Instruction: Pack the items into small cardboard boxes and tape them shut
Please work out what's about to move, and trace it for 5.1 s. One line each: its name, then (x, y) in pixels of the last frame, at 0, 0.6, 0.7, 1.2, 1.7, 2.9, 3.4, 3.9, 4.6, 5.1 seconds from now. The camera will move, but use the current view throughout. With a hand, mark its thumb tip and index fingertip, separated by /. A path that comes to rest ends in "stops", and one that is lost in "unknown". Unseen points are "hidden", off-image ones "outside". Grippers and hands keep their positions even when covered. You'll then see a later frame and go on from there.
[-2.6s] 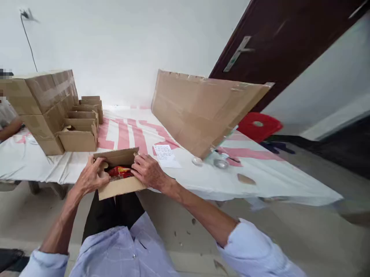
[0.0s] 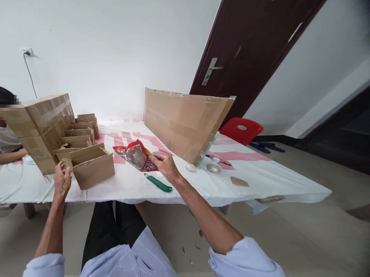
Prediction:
red snack packet: (135, 155) (121, 191) (123, 189) (126, 183) (134, 177) (137, 154) (137, 151) (134, 163) (119, 180) (92, 187)
left hand: (68, 167)/(64, 162) (115, 193)/(109, 180) (114, 192)/(109, 180) (113, 175)/(113, 174) (126, 190)/(123, 186) (128, 160)/(128, 159) (128, 158)/(128, 156) (129, 165)/(128, 166) (112, 191)/(110, 187) (87, 200)/(86, 193)
right hand: (149, 157)/(151, 164) (133, 193)/(134, 184) (134, 188)/(137, 181) (136, 184)/(136, 180) (146, 164)/(141, 166) (146, 153)/(141, 153) (146, 150)/(141, 151) (141, 160)/(139, 162) (126, 169)/(125, 162) unknown

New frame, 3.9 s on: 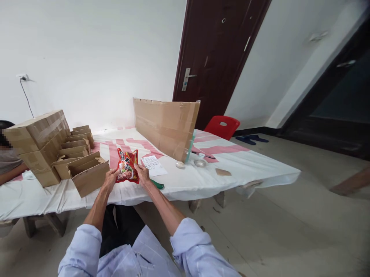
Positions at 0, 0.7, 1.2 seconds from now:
red snack packet: (127, 166) (116, 183) (92, 193)
left hand: (123, 169)/(123, 170) (110, 193)/(108, 191) (87, 204)/(86, 199)
right hand: (133, 163)/(132, 165) (120, 173)/(120, 167) unknown

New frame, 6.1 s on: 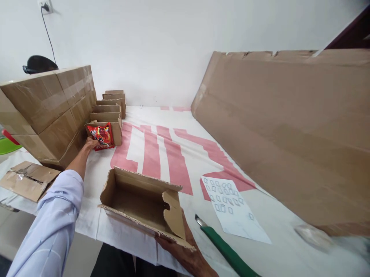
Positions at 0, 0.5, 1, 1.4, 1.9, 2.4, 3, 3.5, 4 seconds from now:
open small cardboard box: hidden (142, 203) (112, 165) (98, 147) (96, 139) (96, 138) (98, 126) (100, 122) (99, 127)
red snack packet: (101, 136) (104, 129) (111, 112) stops

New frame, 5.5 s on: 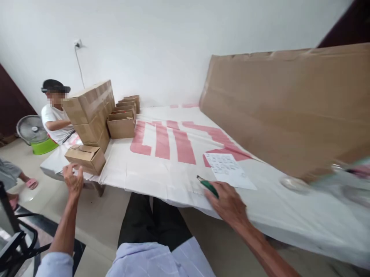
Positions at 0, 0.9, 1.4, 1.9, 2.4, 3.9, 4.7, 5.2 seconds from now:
taped small cardboard box: (86, 159) (125, 164) (143, 169) (147, 170) (152, 171) (161, 165) stops
left hand: (81, 166)/(79, 164) (107, 163)/(103, 159) (122, 168)/(120, 161) (133, 172)/(130, 163) (137, 180)/(136, 160) (164, 185)/(153, 153) (165, 185)/(155, 154) (167, 186)/(155, 153)
right hand: (204, 189)/(203, 184) (167, 173)/(165, 165) (165, 168)/(164, 161) (171, 169)/(169, 162) (175, 164)/(173, 158) (159, 158)/(158, 160) stops

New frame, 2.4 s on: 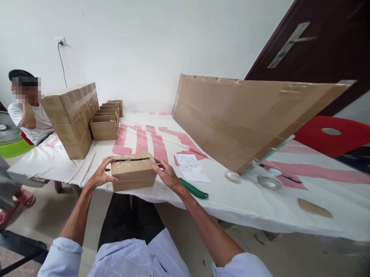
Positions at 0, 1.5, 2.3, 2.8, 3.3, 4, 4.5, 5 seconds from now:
taped small cardboard box: (134, 172) (141, 166) stops
left hand: (120, 180)/(119, 161) (143, 183)/(134, 154) (144, 183)/(136, 155) stops
right hand: (153, 164)/(151, 159) (139, 158)/(138, 160) (141, 160)/(138, 161) (140, 160)/(136, 160) stops

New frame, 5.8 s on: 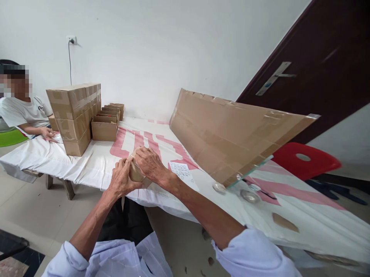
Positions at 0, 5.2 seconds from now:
taped small cardboard box: (138, 170) (115, 167)
left hand: (142, 185)/(135, 158) (108, 177)/(104, 161)
right hand: (138, 159)/(135, 162) (198, 177)/(193, 176)

